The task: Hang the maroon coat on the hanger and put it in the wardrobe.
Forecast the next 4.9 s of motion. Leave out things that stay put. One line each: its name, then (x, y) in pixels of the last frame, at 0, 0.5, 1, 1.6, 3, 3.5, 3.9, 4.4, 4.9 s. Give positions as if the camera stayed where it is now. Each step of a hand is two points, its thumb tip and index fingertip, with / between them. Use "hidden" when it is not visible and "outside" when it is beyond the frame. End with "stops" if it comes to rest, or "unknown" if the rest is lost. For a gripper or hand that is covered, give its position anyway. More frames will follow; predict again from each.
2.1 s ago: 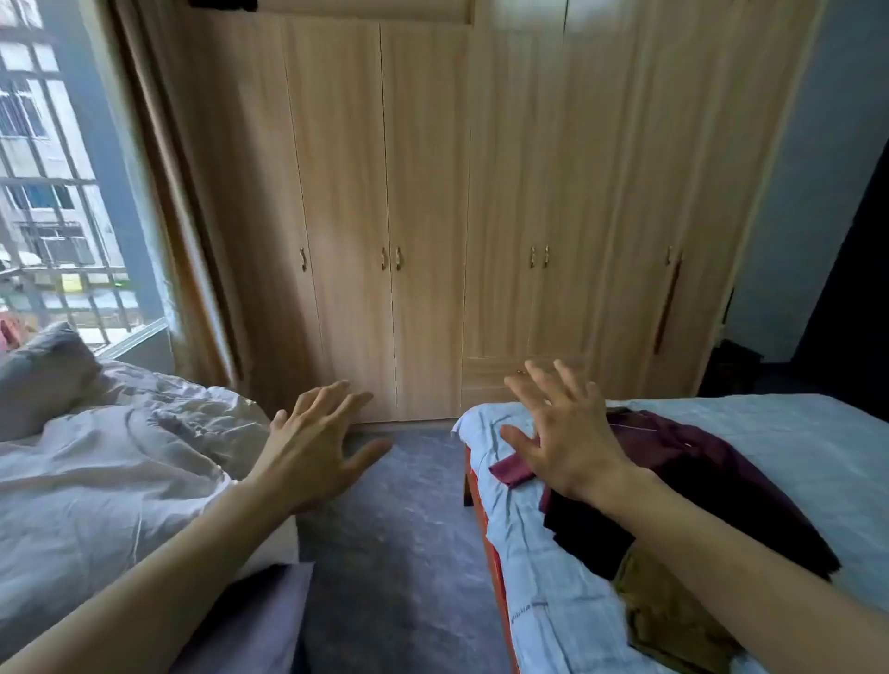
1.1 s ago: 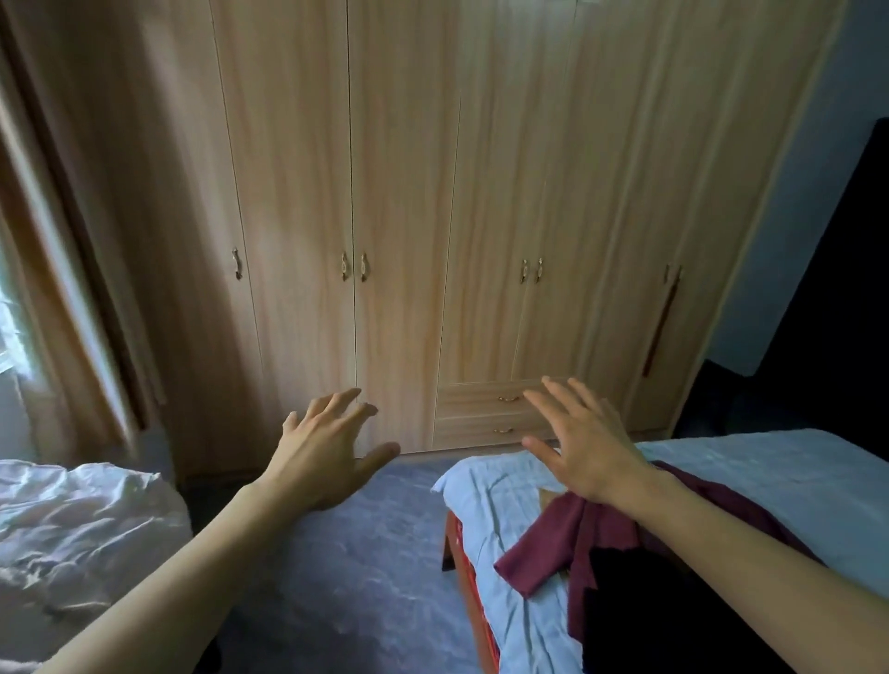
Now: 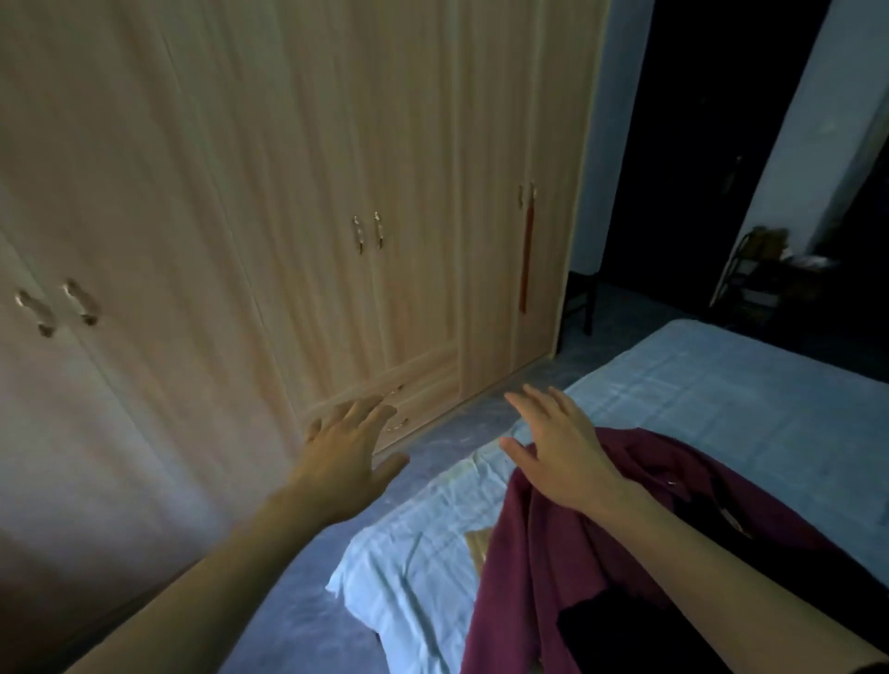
maroon coat on a teal hanger: (583, 549) (583, 549) (583, 549) (583, 549) (602, 543) (606, 549) (611, 511) (619, 480) (661, 468)
left hand: (412, 454)/(395, 410) (450, 377)/(453, 360) (513, 401)/(525, 381) (558, 415)/(553, 394) (554, 445)/(551, 441) (546, 469)/(557, 444) (564, 417)/(573, 404) (600, 386)/(621, 369) (643, 357)/(673, 332)
right hand: (504, 437)/(511, 392) (528, 389)/(548, 356) (587, 421)/(613, 392) (640, 424)/(639, 394) (606, 443)/(587, 424) (601, 444)/(590, 430) unknown

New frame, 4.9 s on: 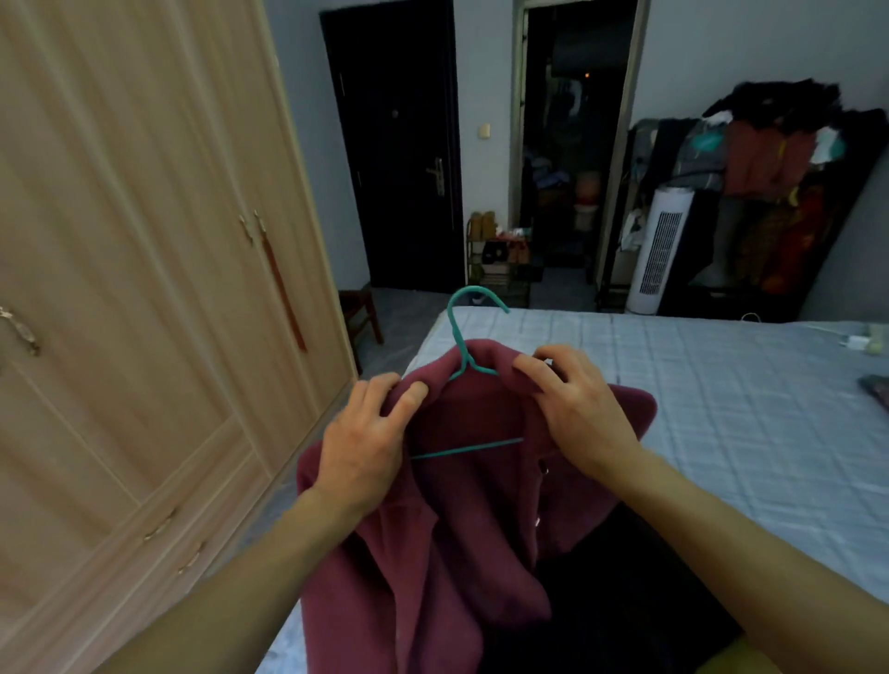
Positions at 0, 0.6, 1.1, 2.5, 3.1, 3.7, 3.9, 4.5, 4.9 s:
maroon coat on a teal hanger: (465, 535) (369, 670) outside outside outside outside outside outside outside
left hand: (404, 419)/(421, 383) (254, 378)/(277, 323) (15, 557)/(17, 494) outside/(2, 641) outside outside/(88, 533) outside/(141, 632) outside outside
right hand: (534, 386)/(521, 357) (553, 385)/(530, 314) (360, 618)/(323, 530) outside/(169, 635) (253, 609)/(170, 564) outside/(118, 666) outside outside outside

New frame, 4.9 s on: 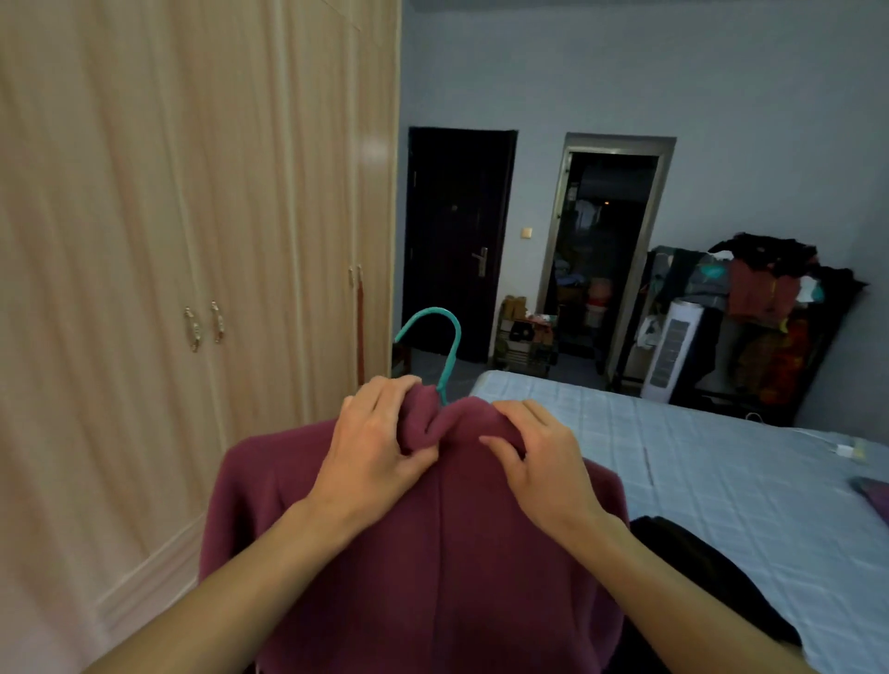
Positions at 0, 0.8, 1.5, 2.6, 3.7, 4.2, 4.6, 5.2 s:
maroon coat on a teal hanger: (438, 563) (194, 483) outside outside outside outside outside outside
right-hinged wooden wardrobe door: (31, 542) (31, 542) (31, 542) outside outside outside (16, 278) (42, 253)
left hand: (437, 444)/(424, 388) (107, 393)/(114, 344) outside outside outside outside outside outside
right hand: (483, 435)/(487, 410) (221, 364)/(222, 343) outside outside outside outside (75, 456)/(99, 392) (89, 415)/(111, 374)

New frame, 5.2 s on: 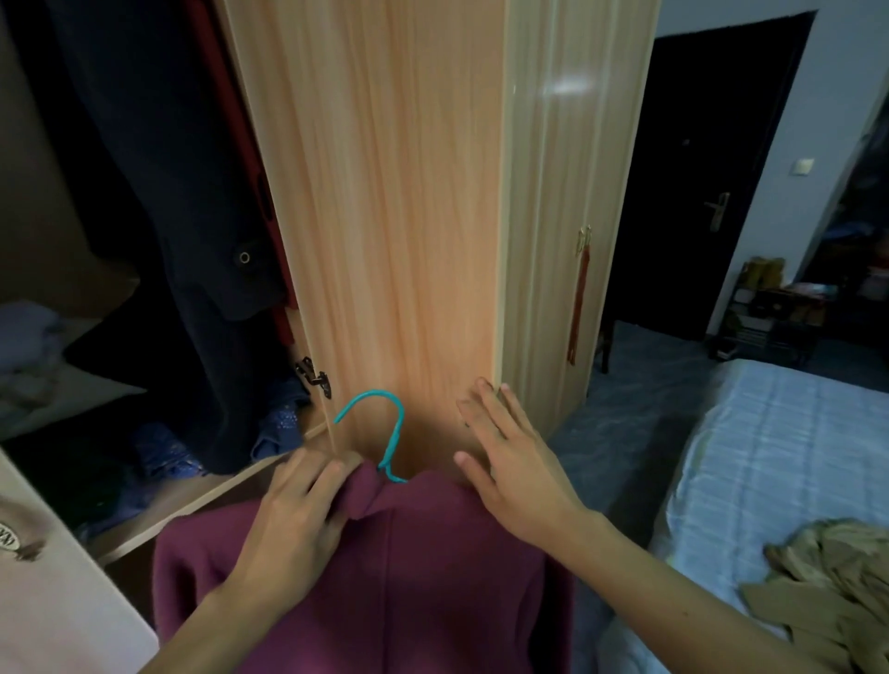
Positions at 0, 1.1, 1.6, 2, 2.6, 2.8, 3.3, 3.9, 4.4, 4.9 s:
maroon coat on a teal hanger: (389, 591) outside (94, 588) (164, 516) (133, 574) (94, 636) outside outside hidden hidden
left-hinged wooden wardrobe door: (42, 598) (42, 598) (42, 598) outside outside outside hidden hidden hidden hidden
left hand: (348, 498)/(361, 464) (78, 552)/(52, 479) outside/(29, 403) outside outside outside outside unknown
right hand: (458, 448)/(464, 393) (185, 498)/(181, 458) (188, 428)/(178, 394) (210, 413)/(195, 380) (185, 444)/(163, 409) (171, 473)/(145, 439) (113, 624)/(78, 594) outside outside outside

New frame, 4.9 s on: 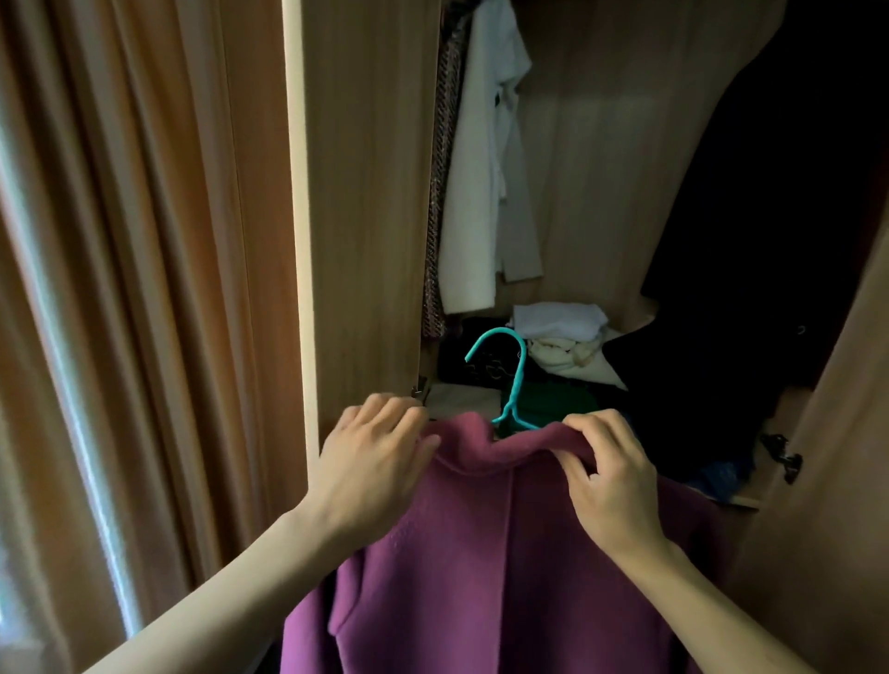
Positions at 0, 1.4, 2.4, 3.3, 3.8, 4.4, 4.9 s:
maroon coat on a teal hanger: (486, 570) (696, 269) (657, 164) (736, 106) (784, 104) (795, 121) (785, 166)
left hand: (439, 439)/(423, 425) (651, 172)/(664, 149) (652, 69)/(656, 53) (725, 0)/outside outside (789, 37)/(770, 13) (782, 114)/(767, 88)
right hand: (554, 448)/(564, 423) (762, 186)/(772, 156) (730, 68)/(736, 48) outside outside (782, 64)/(799, 13) (766, 131)/(780, 85)

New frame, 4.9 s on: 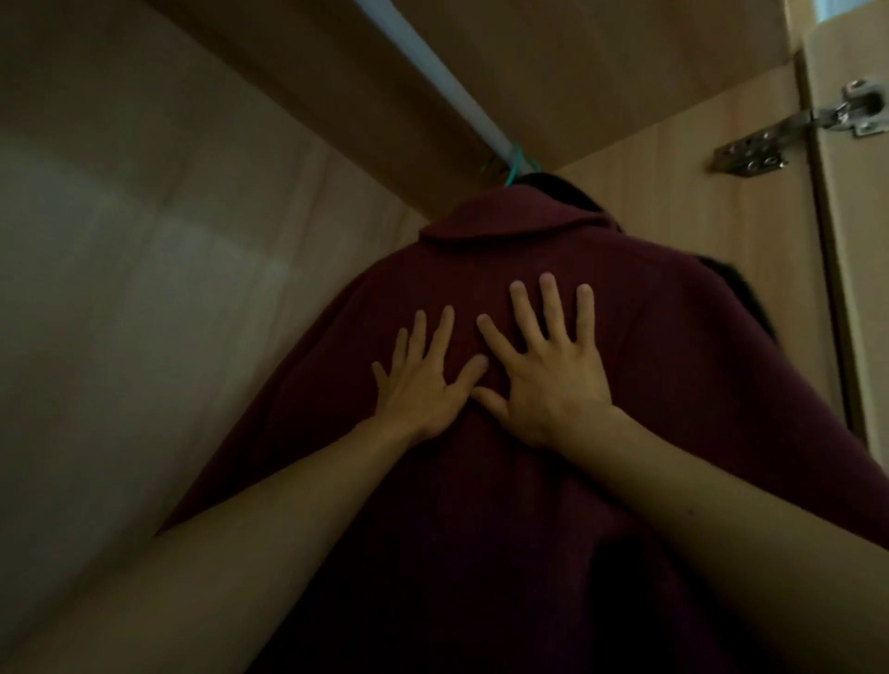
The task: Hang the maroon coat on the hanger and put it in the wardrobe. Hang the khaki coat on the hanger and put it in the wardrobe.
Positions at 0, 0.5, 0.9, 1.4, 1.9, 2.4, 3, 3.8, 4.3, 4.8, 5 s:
maroon coat on a teal hanger: (507, 466) (488, 518) (488, 518) (488, 518) (488, 518) (488, 518) (488, 518) (488, 518) hidden hidden hidden
left hand: (480, 358)/(448, 308) (454, 586)/(410, 520) (396, 664)/(364, 566) outside/(225, 634) unknown
right hand: (468, 384)/(482, 307) (447, 606)/(457, 491) (427, 657)/(434, 524) outside/(339, 596) outside unknown

